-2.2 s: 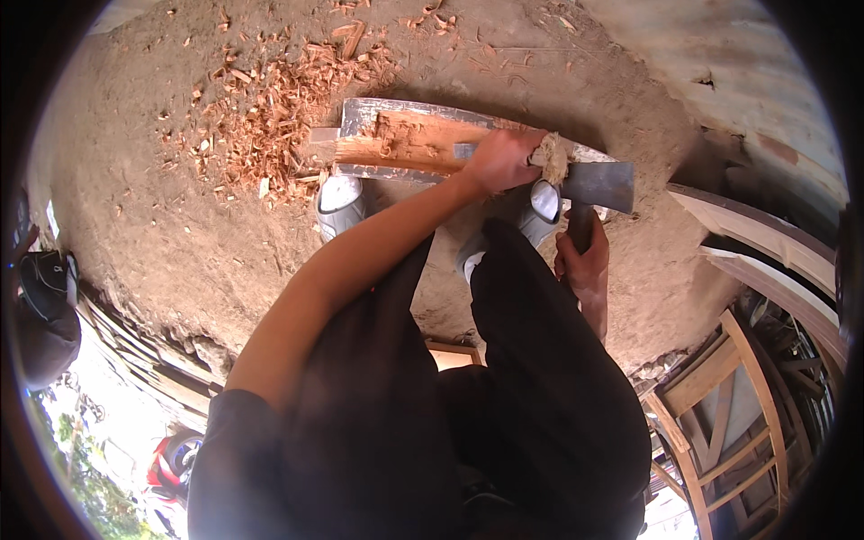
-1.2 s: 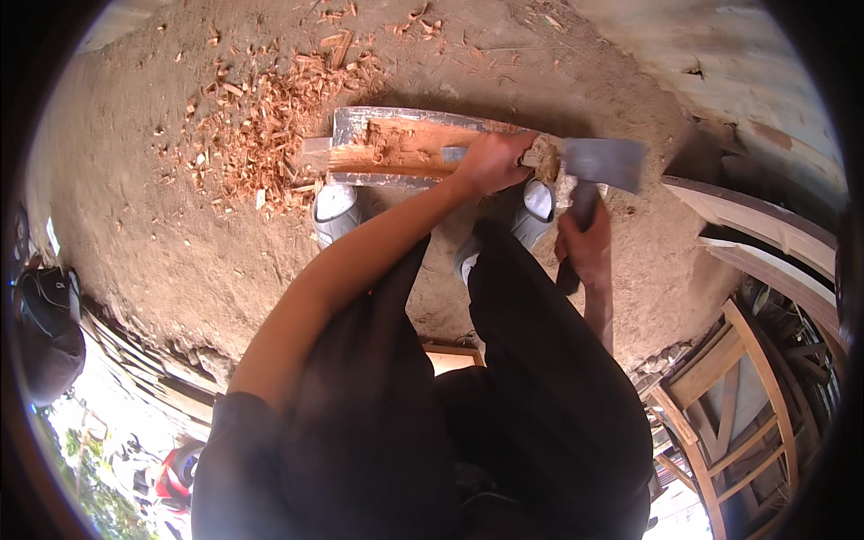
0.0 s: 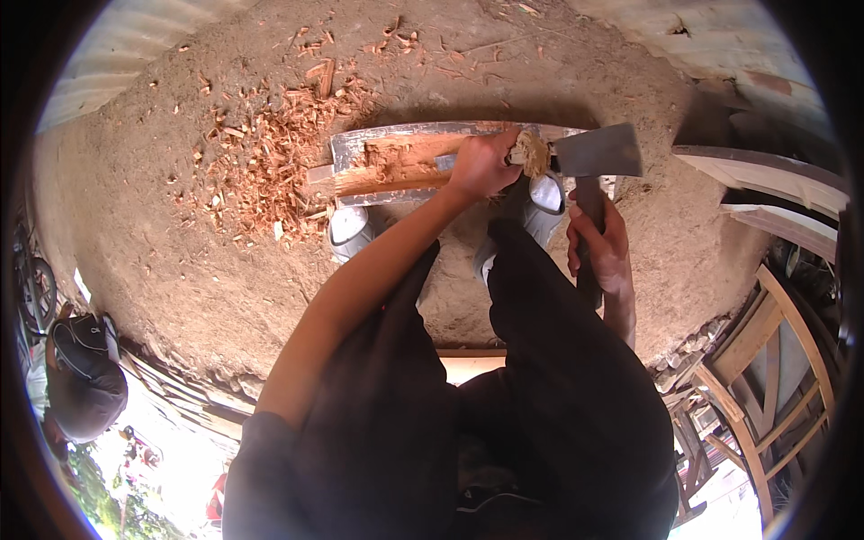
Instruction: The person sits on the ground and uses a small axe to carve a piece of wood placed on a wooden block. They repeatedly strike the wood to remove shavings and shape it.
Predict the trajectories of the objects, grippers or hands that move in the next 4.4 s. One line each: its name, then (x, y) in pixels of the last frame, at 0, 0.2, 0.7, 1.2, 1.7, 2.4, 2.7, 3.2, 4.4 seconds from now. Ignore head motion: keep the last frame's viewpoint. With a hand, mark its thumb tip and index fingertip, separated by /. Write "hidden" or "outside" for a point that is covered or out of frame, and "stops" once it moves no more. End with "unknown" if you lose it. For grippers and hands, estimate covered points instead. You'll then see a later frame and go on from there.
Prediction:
small axe with dark handle: (591, 162) (608, 164) (617, 164) (594, 164) (601, 158) (583, 158) (583, 161) (607, 151) (579, 155)
chisel with frayed wooden handle: (521, 154) (518, 156) (524, 154) (529, 157) (538, 153) (539, 152) (537, 153) (538, 153) (531, 148)
right hand: (575, 209)/(574, 199) (589, 210)/(586, 200) (575, 212)/(581, 189) (578, 220)/(582, 197) (571, 208)/(579, 186) (568, 207)/(574, 187) (573, 209)/(577, 189) (586, 203)/(591, 185) (565, 204)/(570, 183)

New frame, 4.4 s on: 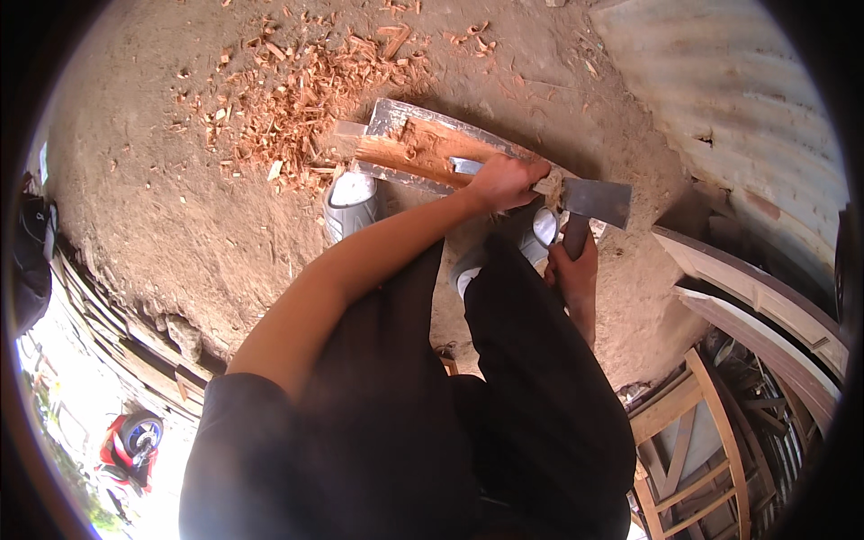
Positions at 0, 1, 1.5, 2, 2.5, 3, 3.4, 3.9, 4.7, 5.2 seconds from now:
small axe with dark handle: (589, 207) (583, 206) (606, 209) (578, 208) (602, 204) (588, 208) (600, 218) (604, 224) (613, 224) (583, 221)
left hand: (532, 195)/(538, 172) (530, 191)/(536, 169) (530, 192)/(534, 168) (528, 185)/(534, 164) (528, 184)/(530, 162) (520, 186)/(529, 163) (540, 202)/(550, 184) (537, 209)/(537, 195) (539, 200)/(542, 187) (533, 195)/(534, 185)
right hand: (562, 243)/(571, 227) (556, 244)/(563, 230) (569, 240)/(577, 227) (552, 241)/(560, 227) (559, 234)/(569, 219) (558, 242)/(565, 228) (570, 251)/(576, 236) (575, 258)/(581, 243) (575, 261)/(582, 243) (558, 259)/(566, 240)

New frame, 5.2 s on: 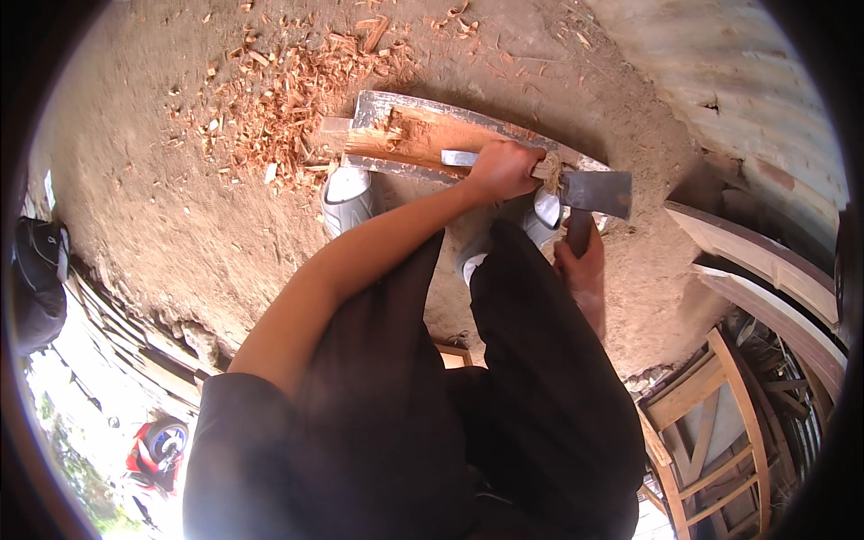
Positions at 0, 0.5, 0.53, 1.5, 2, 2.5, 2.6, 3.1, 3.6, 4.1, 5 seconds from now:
small axe with dark handle: (589, 200) (595, 193) (601, 192) (621, 187) (582, 181) (604, 192) (580, 189) (595, 198) (590, 207) (568, 198) (630, 229)
chisel with frayed wooden handle: (543, 170) (539, 177) (539, 176) (535, 160) (530, 160) (534, 160) (530, 163) (527, 177) (519, 183) (514, 173) (548, 208)
left hand: (535, 175)/(535, 165) (527, 183)/(528, 169) (527, 183)/(528, 168) (529, 168)/(527, 153) (526, 164)/(525, 148) (529, 169)/(527, 153) (528, 171)/(524, 156) (519, 183)/(521, 168) (508, 187)/(515, 174) (502, 181)/(507, 163) (544, 224)/(562, 201)
right hand: (564, 241)/(572, 220) (567, 238)/(574, 218) (569, 237)/(576, 217) (579, 228)/(585, 208) (559, 228)/(566, 209) (560, 229)/(568, 212) (558, 234)/(564, 216) (557, 236)/(565, 216) (557, 249)/(563, 230) (536, 240)/(542, 221) (592, 220)/(593, 220)

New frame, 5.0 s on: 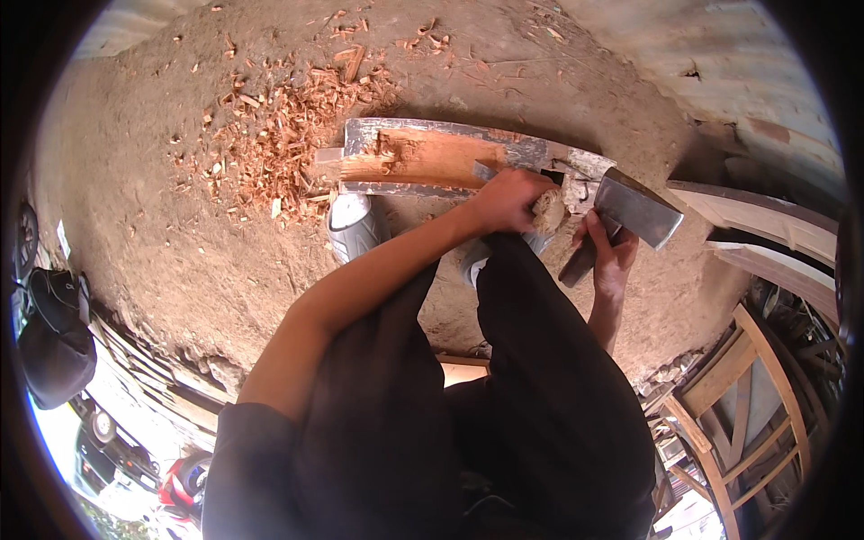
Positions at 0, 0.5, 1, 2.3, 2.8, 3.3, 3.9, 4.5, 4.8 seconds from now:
small axe with dark handle: (626, 213) (611, 237) (589, 207) (607, 210) (616, 207) (608, 211) (603, 209) (616, 215) (618, 217)
chisel with frayed wooden handle: (543, 207) (549, 191) (550, 198) (555, 189) (558, 193) (558, 192) (555, 191) (549, 173) (558, 198)
left hand: (541, 223)/(556, 197) (546, 202)/(548, 186) (545, 205)/(548, 191) (550, 199)/(551, 186) (551, 202)/(551, 188) (551, 199)/(551, 188) (547, 199)/(548, 185) (549, 189)/(548, 174) (554, 207)/(553, 190)
right hand: (586, 211)/(588, 211) (581, 232)/(585, 217) (575, 205)/(574, 216) (592, 203)/(585, 224) (610, 209)/(591, 228) (603, 212)/(587, 229) (600, 212)/(581, 228) (619, 218)/(593, 235) (622, 220)/(593, 235)

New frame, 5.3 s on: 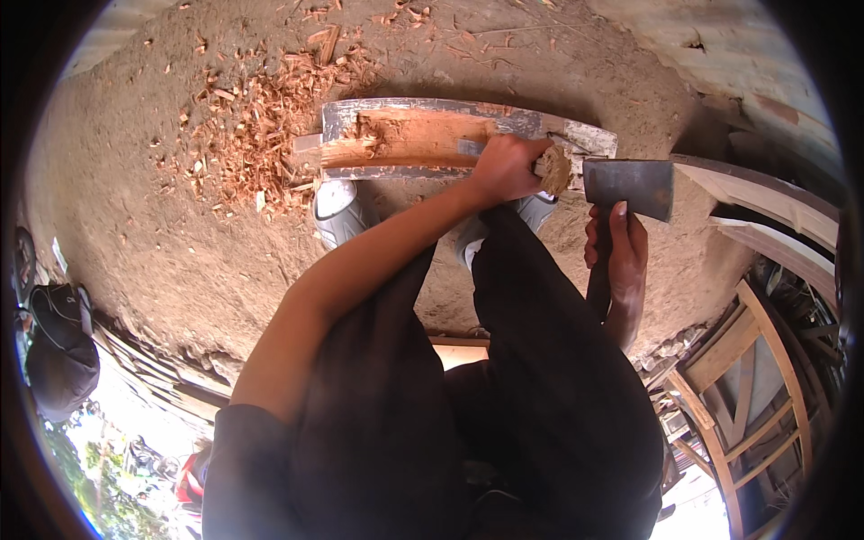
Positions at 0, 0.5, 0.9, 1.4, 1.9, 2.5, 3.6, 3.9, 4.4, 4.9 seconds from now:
small axe with dark handle: (618, 193) (622, 188) (608, 168) (617, 169) (606, 158) (606, 155) (601, 147) (602, 150) (621, 148) (603, 152)
chisel with frayed wooden handle: (545, 166) (549, 158) (547, 156) (546, 149) (547, 150) (547, 149) stops
left hand: (547, 177)/(549, 153) (544, 166)/(546, 151) (546, 165)/(547, 148) (543, 156)/(540, 142) (542, 157)/(538, 145) (541, 157)/(538, 143) (541, 152)/(540, 138) stops
right hand: (623, 197)/(593, 213) (624, 193)/(593, 206) (605, 175)/(580, 195) (612, 174)/(588, 193) (607, 168)/(587, 192) (607, 163)/(586, 189) (596, 155)/(577, 179) (605, 156)/(584, 179) (616, 152)/(594, 175) (606, 158)/(585, 183)

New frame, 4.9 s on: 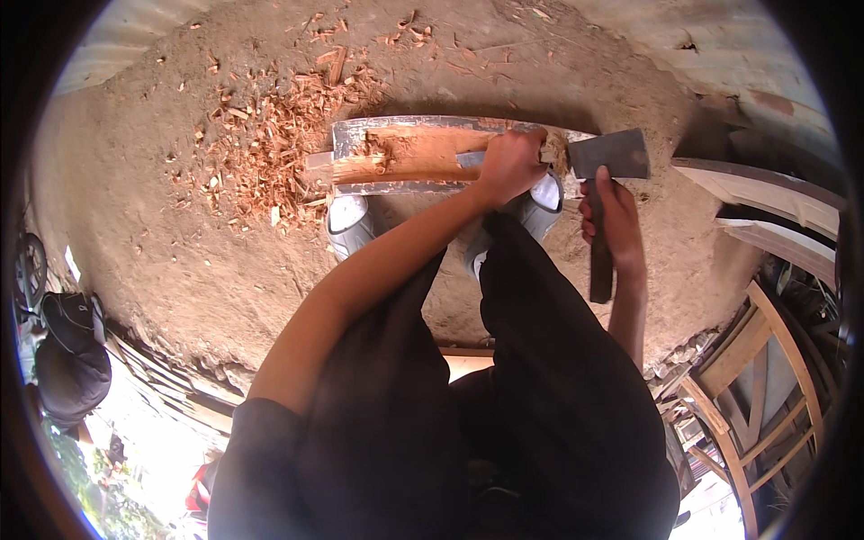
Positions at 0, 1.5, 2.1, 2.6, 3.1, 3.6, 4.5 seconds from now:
small axe with dark handle: (602, 159) (625, 180) (619, 171) (595, 167) (626, 170) (597, 175) (621, 184)
chisel with frayed wooden handle: (547, 154) (545, 168) (543, 156) (542, 165) (547, 166) (541, 172) (547, 167)
left hand: (541, 160)/(540, 149) (541, 173)/(540, 160) (537, 164)/(536, 151) (539, 173)/(537, 158) (541, 174)/(541, 159) (535, 179)/(533, 165) (544, 182)/(539, 166)
right hand: (605, 165)/(587, 191) (619, 182)/(594, 201) (618, 177)/(593, 197) (593, 175)/(577, 201) (619, 170)/(594, 189) (599, 180)/(579, 203) (630, 186)/(602, 207)

